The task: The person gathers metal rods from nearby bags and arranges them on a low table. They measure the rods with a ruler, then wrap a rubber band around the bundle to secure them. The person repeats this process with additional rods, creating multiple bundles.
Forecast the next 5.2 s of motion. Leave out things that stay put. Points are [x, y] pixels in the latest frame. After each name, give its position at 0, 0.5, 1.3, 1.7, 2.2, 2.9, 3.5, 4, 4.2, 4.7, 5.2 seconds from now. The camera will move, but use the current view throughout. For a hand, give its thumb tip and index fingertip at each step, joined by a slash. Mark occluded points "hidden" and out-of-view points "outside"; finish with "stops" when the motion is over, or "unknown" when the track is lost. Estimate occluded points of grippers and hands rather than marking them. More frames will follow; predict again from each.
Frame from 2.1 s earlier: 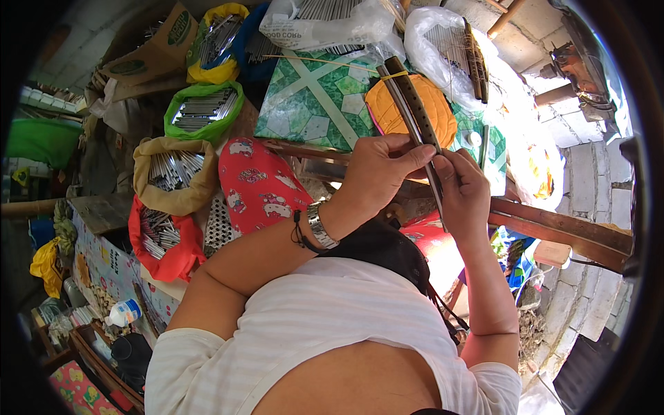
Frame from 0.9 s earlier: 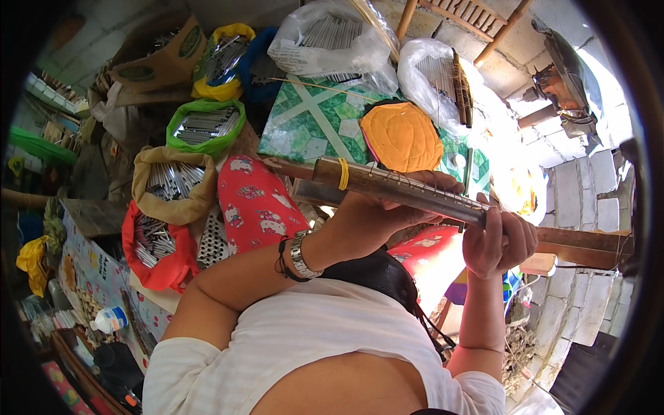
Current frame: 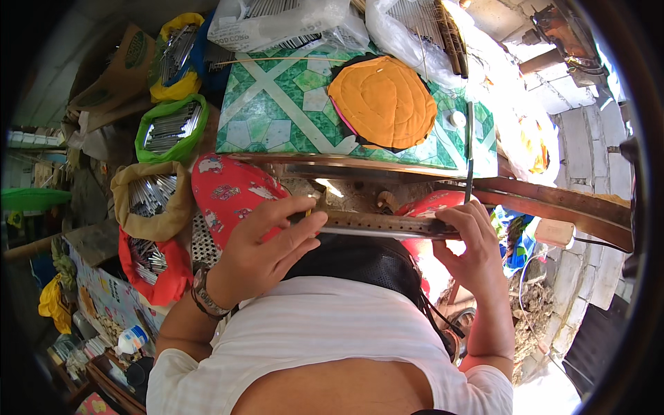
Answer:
perforated wooden strip with metal tubes and yellow rubber band: [373, 224] [388, 115] [390, 83] [393, 80] [401, 77] stops
short metal tube: hidden hidden hidden hidden hidden hidden [133, 281] [256, 97] [267, 92] [268, 115] [268, 115]
left hand: [312, 245]/[326, 214] [339, 117]/[343, 92] [347, 83]/[352, 64] [351, 81]/[355, 62] [169, 131]/[163, 123] [159, 270]/[157, 279] [139, 275]/[143, 278] [264, 122]/[259, 118] [277, 114]/[268, 110] [146, 197]/[148, 199] [153, 210]/[151, 208]
right hand: [438, 237]/[438, 210] [441, 143]/[434, 116] [445, 106]/[442, 90] [443, 103]/[442, 87] [470, 117]/[469, 103] [346, 109]/[339, 100] [317, 60]/[313, 53] [294, 101]/[290, 90] [290, 103]/[277, 89] [298, 95]/[288, 86] [292, 92]/[293, 86]

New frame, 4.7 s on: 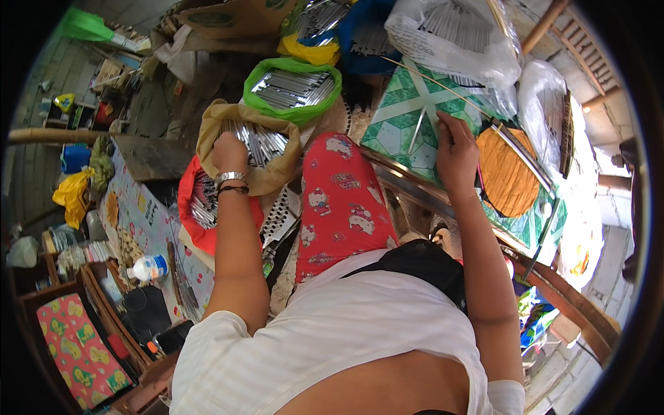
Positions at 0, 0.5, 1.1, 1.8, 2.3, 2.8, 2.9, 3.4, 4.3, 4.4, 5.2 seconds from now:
short metal tube: hidden [242, 137] [416, 126] hidden hidden hidden hidden hidden hidden hidden hidden
metal tube: hidden hidden hidden hidden hidden hidden hidden hidden outside outside [415, 141]
left hand: [235, 140]/[234, 142] [248, 159]/[244, 155] [413, 128]/[411, 115] [432, 147]/[428, 127] [433, 144]/[429, 121] [420, 136]/[423, 120] [425, 137]/[426, 122] [436, 144]/[434, 127] [431, 144]/[432, 125] [426, 144]/[430, 125] [429, 136]/[419, 126]
right hand: [444, 126]/[440, 113] [444, 123]/[444, 116] [423, 124]/[432, 119] [306, 75]/[305, 75] [290, 98]/[291, 97] [444, 146]/[450, 149] [440, 157]/[445, 160] [371, 33]/[370, 31] outside outside [413, 122]/[407, 93]

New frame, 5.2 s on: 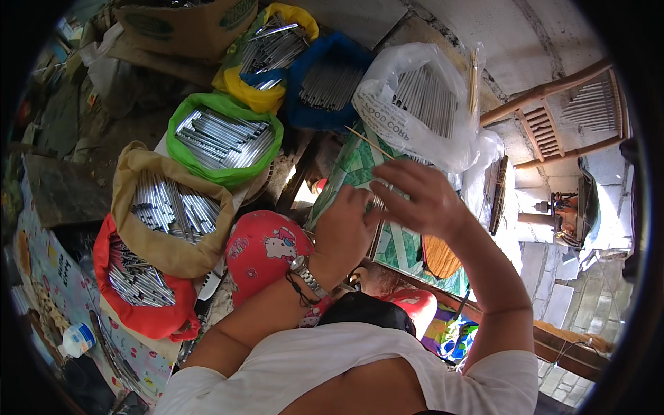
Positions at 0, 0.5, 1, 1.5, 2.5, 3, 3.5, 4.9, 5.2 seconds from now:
long metal tube: hidden hidden hidden hidden hidden [451, 101] [391, 212] [390, 200] [390, 200]
left hand: [380, 216]/[371, 204] [396, 231]/[382, 211] [388, 223]/[382, 209] [373, 209]/[376, 201] [386, 223]/[378, 211] [386, 234]/[390, 210] [384, 236]/[392, 209] [382, 242]/[390, 216] [381, 242]/[391, 217]
right hand: [374, 210]/[378, 183] [320, 99]/[320, 101] [329, 73]/[327, 74] [400, 105]/[390, 87] [407, 90]/[398, 83] [457, 142]/[458, 136] [395, 268]/[393, 259] [484, 159]/[490, 155] [502, 212]/[505, 215]

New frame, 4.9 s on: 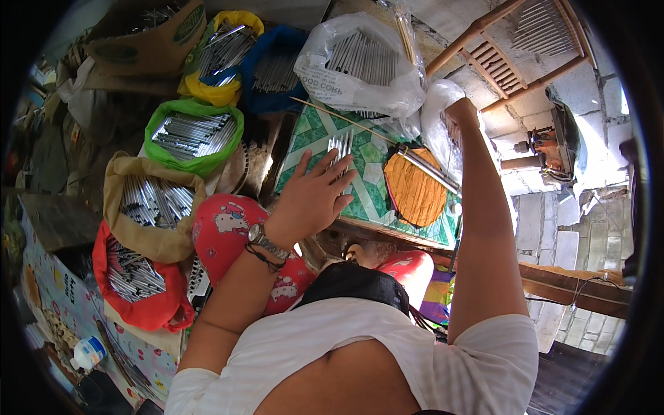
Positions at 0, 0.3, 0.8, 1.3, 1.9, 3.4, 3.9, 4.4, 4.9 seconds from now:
long metal tube: hidden [471, 135] [362, 183] [351, 176] stops
long metal tube: hidden hidden hidden hidden hidden hidden [532, 188] [360, 178] [349, 182]
right hand: [449, 111]/[454, 107] [475, 155]/[479, 158] [356, 206]/[355, 209] [497, 194]/[496, 198] [484, 208]/[484, 209] [483, 211]/[488, 207] [534, 221]/[539, 217] [367, 245]/[362, 237] [449, 122]/[449, 119]

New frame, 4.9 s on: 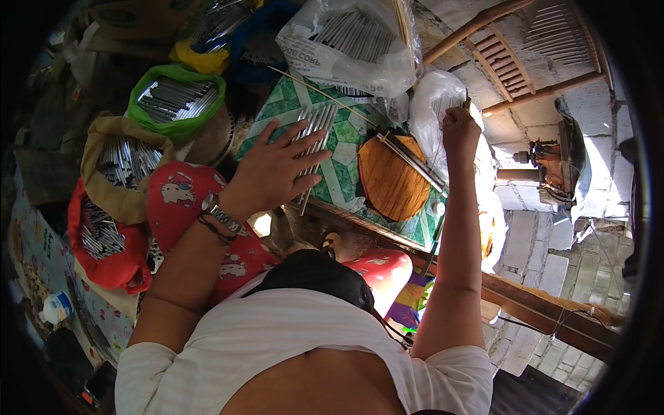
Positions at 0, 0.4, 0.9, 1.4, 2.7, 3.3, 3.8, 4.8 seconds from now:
long metal tube: hidden hidden [460, 112] [359, 165] hidden hidden [325, 160] [325, 160]
long metal tube: hidden hidden hidden hidden [375, 21] [335, 164] stops
left hand: [315, 179]/[326, 152] [317, 180]/[326, 154] [319, 178]/[328, 152] [319, 177]/[337, 146] [328, 186]/[333, 164] [302, 143]/[306, 117] [253, 48]/[253, 49] [275, 159]/[277, 153]
right hand: [444, 115]/[444, 111] [434, 105]/[440, 109] [474, 130]/[479, 132] [364, 200]/[365, 206] [372, 35]/[373, 39] [330, 179]/[338, 186] [343, 166]/[337, 189] [308, 112]/[309, 102]

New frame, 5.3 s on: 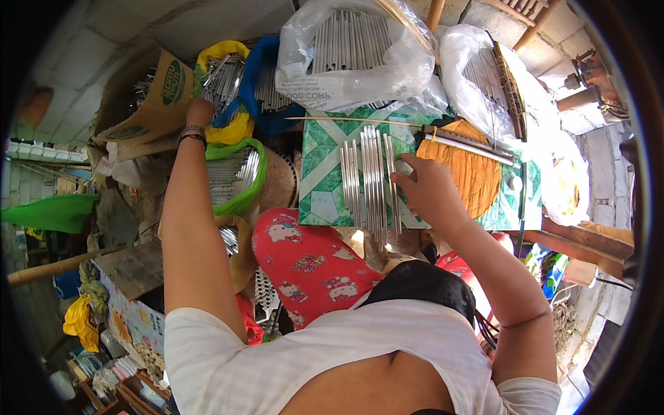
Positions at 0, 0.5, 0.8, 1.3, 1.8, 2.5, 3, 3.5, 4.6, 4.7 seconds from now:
metal tube: hidden hidden [202, 117] [408, 162] [400, 179] [399, 176] [399, 176] [399, 176] hidden hidden
metal tube: hidden hidden hidden hidden hidden [277, 189] [414, 165] [403, 174] hidden hidden
short metal tube: hidden hidden hidden hidden hidden hidden hidden hidden [289, 239] [322, 241]
left hand: [211, 111]/[204, 111] [215, 108]/[214, 116] [206, 160]/[214, 163] [240, 175]/[238, 168] [212, 188]/[215, 180] [282, 194]/[276, 175] [206, 250]/[202, 249] [196, 241]/[194, 246] [305, 247]/[302, 239] [307, 249]/[303, 239]
right hand: [396, 177]/[403, 165] [402, 171]/[404, 158] [368, 165]/[363, 160] [396, 170]/[401, 156] [396, 168]/[399, 160] [316, 219]/[313, 197] [417, 182]/[421, 167] [408, 177]/[409, 175] [322, 255]/[311, 236] [338, 248]/[328, 226]

